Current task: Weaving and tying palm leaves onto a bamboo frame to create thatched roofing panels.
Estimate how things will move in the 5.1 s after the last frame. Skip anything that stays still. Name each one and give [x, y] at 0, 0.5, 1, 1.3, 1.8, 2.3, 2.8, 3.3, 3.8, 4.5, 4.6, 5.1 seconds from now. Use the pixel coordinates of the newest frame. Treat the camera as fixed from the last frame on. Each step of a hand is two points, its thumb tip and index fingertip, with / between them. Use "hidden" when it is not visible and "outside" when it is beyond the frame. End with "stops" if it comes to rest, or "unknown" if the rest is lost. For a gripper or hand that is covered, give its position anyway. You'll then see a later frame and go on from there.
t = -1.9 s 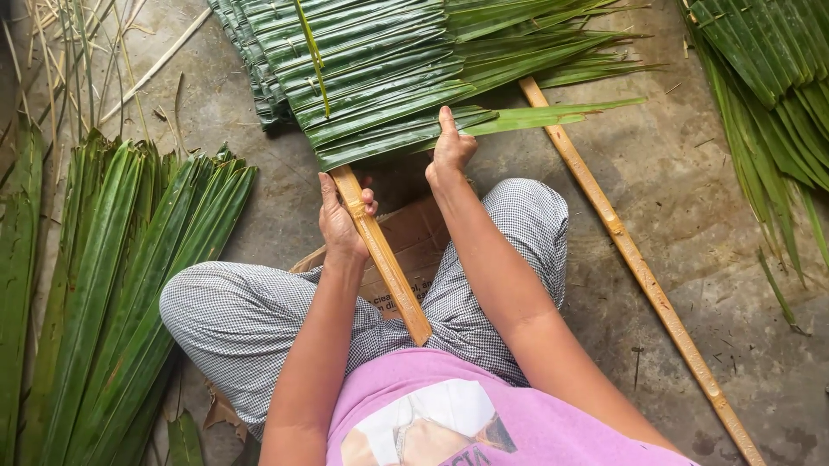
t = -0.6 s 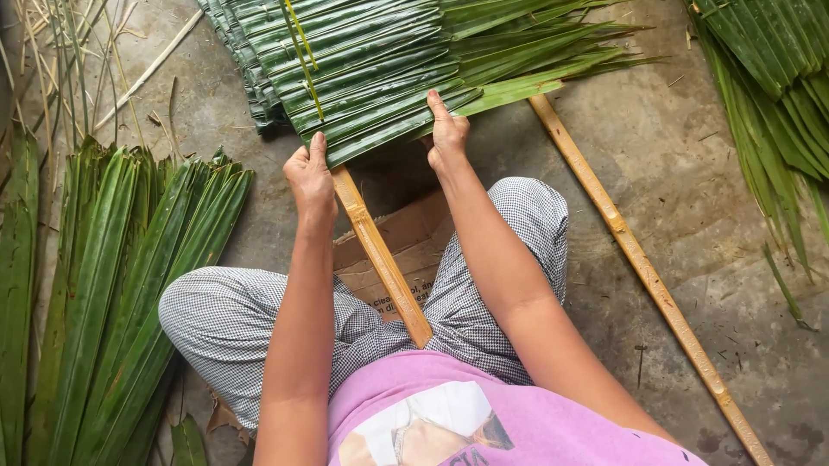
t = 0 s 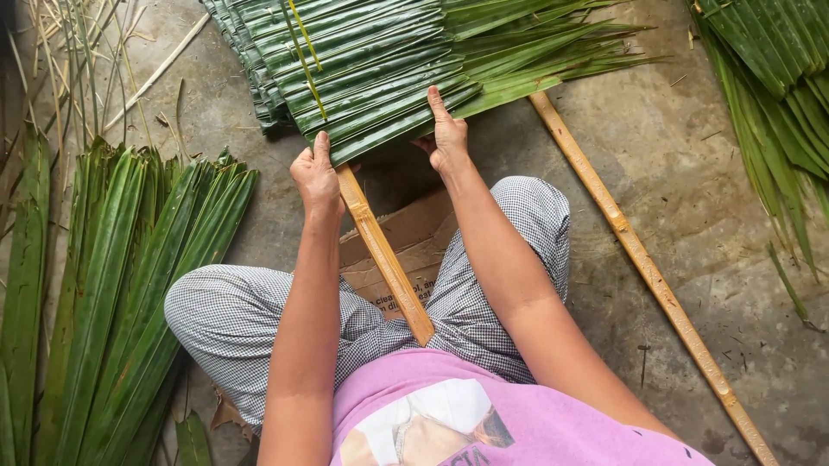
palm thatch panel on bamboo slat: [381, 80] [378, 82] [378, 84] [373, 90] [365, 90] [364, 94] [356, 96] stops
folded green palm leaf: [421, 118] [418, 119] [418, 120] [410, 128] [399, 130] [401, 130] [393, 127] stops
long green palm leaf: hidden hidden hidden hidden hidden hidden [104, 311] [110, 307] [112, 310] [128, 281] [132, 277] [139, 270]
left hand: [320, 135]/[333, 150] [322, 136]/[332, 147] [317, 138]/[325, 150] [320, 137]/[327, 148] [304, 157]/[324, 164] [168, 244]/[168, 239] [135, 273]/[101, 272] [146, 276]/[106, 283] [151, 275]/[107, 269] [160, 243]/[131, 234] [172, 242]/[134, 230] [185, 238]/[149, 228]
right hand: [433, 88]/[425, 111] [431, 90]/[438, 112] [362, 126]/[367, 140] [358, 127]/[368, 137] [356, 126]/[364, 137] [349, 156]/[350, 171] [377, 181]/[377, 183] [407, 185]/[404, 183] [414, 177]/[413, 174] [411, 175]/[410, 175] [410, 178]/[409, 175] [401, 175]/[396, 173]

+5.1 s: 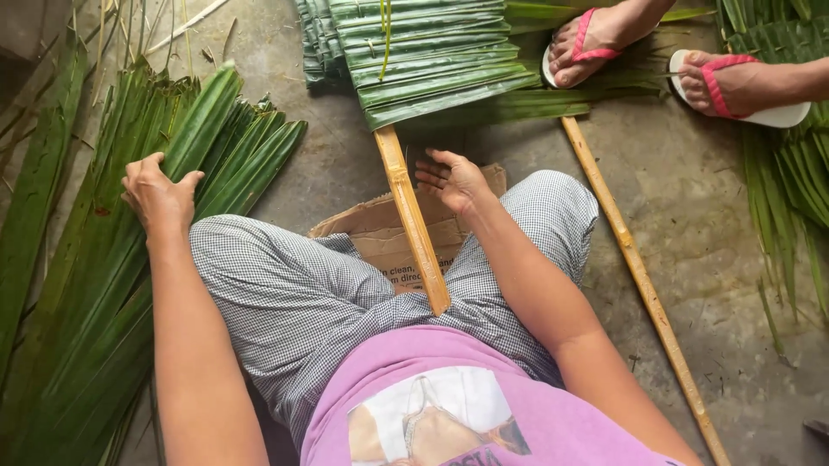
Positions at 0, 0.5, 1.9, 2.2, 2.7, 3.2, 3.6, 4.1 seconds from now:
long green palm leaf: [145, 201] [150, 214] [167, 226] [168, 226] [168, 218] [108, 235] [93, 230] [106, 245]
left hand: [198, 176]/[161, 159] [207, 165]/[177, 158] [222, 165]/[192, 157] [215, 161]/[195, 157] [212, 157]/[190, 154] [130, 134]/[122, 123] [139, 145]/[136, 127] [138, 137]/[130, 118]

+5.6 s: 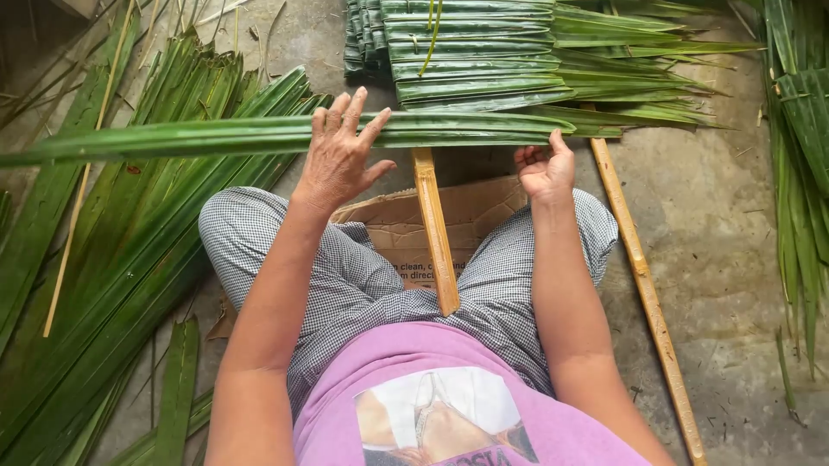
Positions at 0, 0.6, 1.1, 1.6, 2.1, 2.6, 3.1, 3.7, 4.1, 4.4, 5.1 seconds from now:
long green palm leaf: [317, 132] [321, 167] [316, 168] [321, 167] [321, 158] [328, 165] [339, 179] [367, 176] [380, 162] [401, 153] [550, 143]
left hand: [389, 163]/[384, 111] [390, 170]/[396, 145] [382, 169]/[390, 147] [390, 170]/[399, 146] [393, 164]/[400, 136] [411, 164]/[377, 142] [437, 152]/[394, 155] [438, 153]/[441, 160] [437, 153]/[433, 147] [433, 151]/[429, 141] [429, 152]/[427, 139]
right hand: [561, 124]/[548, 141] [504, 123]/[496, 147] [459, 131]/[457, 151] [470, 127]/[467, 148] [462, 127]/[461, 144] [459, 129]/[459, 147] [457, 134]/[459, 152] [458, 137]/[461, 153] [463, 140]/[441, 181] [487, 130]/[468, 147] [591, 112]/[562, 147]

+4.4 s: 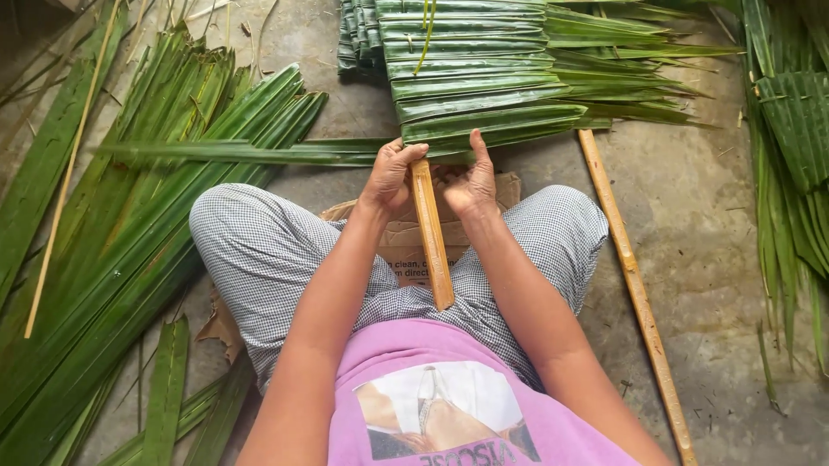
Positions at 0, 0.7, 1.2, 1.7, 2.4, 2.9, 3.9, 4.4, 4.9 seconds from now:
long green palm leaf: [395, 150] [541, 140] [538, 141] [533, 144] [533, 144] [536, 140] [541, 129] [540, 124] [537, 134]
left hand: [426, 148]/[422, 138] [423, 149]/[420, 136] [426, 152]/[422, 137] [410, 120]/[423, 125] [398, 132]/[415, 138] [401, 123]/[419, 135] [407, 89]/[411, 117] [422, 99]/[416, 103] [422, 101]/[415, 102]
right hand: [479, 128]/[460, 145] [580, 110]/[553, 146] [497, 118]/[502, 137] [497, 123]/[505, 140] [498, 123]/[499, 135] [501, 113]/[498, 126] [504, 111]/[494, 119] [505, 103]/[493, 128] [464, 102]/[434, 118]

